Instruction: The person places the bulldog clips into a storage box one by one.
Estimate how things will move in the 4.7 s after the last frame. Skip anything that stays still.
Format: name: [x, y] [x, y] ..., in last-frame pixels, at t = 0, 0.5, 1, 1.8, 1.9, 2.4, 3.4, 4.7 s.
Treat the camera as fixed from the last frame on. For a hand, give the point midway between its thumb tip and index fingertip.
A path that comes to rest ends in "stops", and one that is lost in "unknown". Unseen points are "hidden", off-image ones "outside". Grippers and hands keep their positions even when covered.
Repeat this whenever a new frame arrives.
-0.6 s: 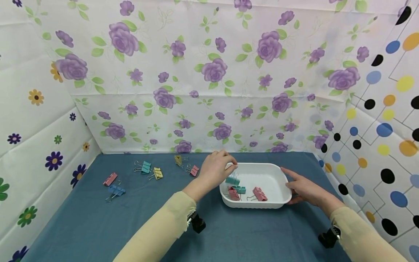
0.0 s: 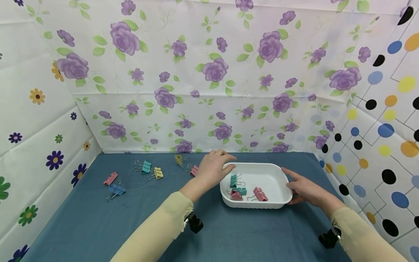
left hand: [233, 163] [229, 159] [224, 158] [214, 157] [212, 157] [196, 158] [169, 157] [151, 161]

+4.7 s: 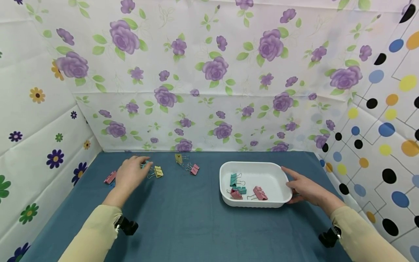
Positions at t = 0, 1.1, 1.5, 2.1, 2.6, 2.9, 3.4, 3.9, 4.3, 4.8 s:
left hand: [151, 160] [149, 165] [151, 166] [151, 167] [151, 167] [151, 167] [151, 168] [150, 169] [150, 169] [151, 165]

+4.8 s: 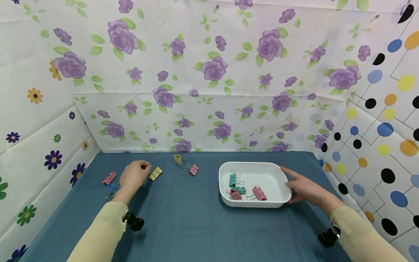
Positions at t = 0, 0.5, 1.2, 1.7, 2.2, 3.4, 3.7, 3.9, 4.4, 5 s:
yellow bulldog clip: [156, 173] [155, 170] [154, 167] [156, 165] [159, 163] [174, 163] [177, 163] [180, 163] [189, 162] [200, 162]
left hand: [150, 166] [150, 163] [149, 159] [150, 157] [153, 155] [168, 155] [172, 155] [174, 154] [183, 153] [194, 153]

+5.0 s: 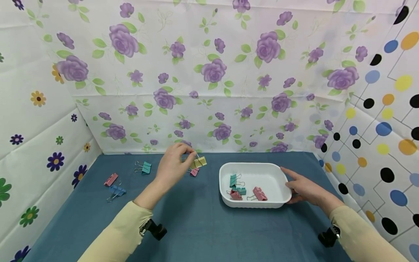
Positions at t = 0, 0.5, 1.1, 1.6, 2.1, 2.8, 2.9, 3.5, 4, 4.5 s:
yellow bulldog clip: [200, 162] [210, 163] [220, 164] [229, 166] [237, 169] [247, 172] [248, 173] [252, 177] [254, 179] [253, 193]
left hand: [194, 154] [204, 153] [215, 155] [224, 157] [232, 158] [242, 163] [244, 163] [248, 166] [250, 169] [250, 165]

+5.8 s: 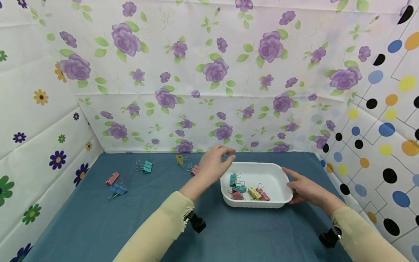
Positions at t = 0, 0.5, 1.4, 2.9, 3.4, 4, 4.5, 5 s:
left hand: [232, 153] [220, 150] [188, 149] [148, 153] [140, 155] [134, 160] stops

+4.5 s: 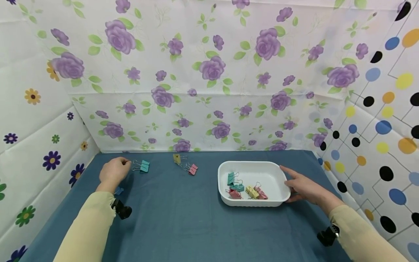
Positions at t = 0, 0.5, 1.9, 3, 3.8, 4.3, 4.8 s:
teal bulldog clip: [145, 166] [145, 166] [145, 166] [141, 163] [138, 160] [137, 158] [139, 156]
left hand: [129, 163] [131, 162] [134, 163] [130, 159] [128, 152] [128, 150] [129, 148]

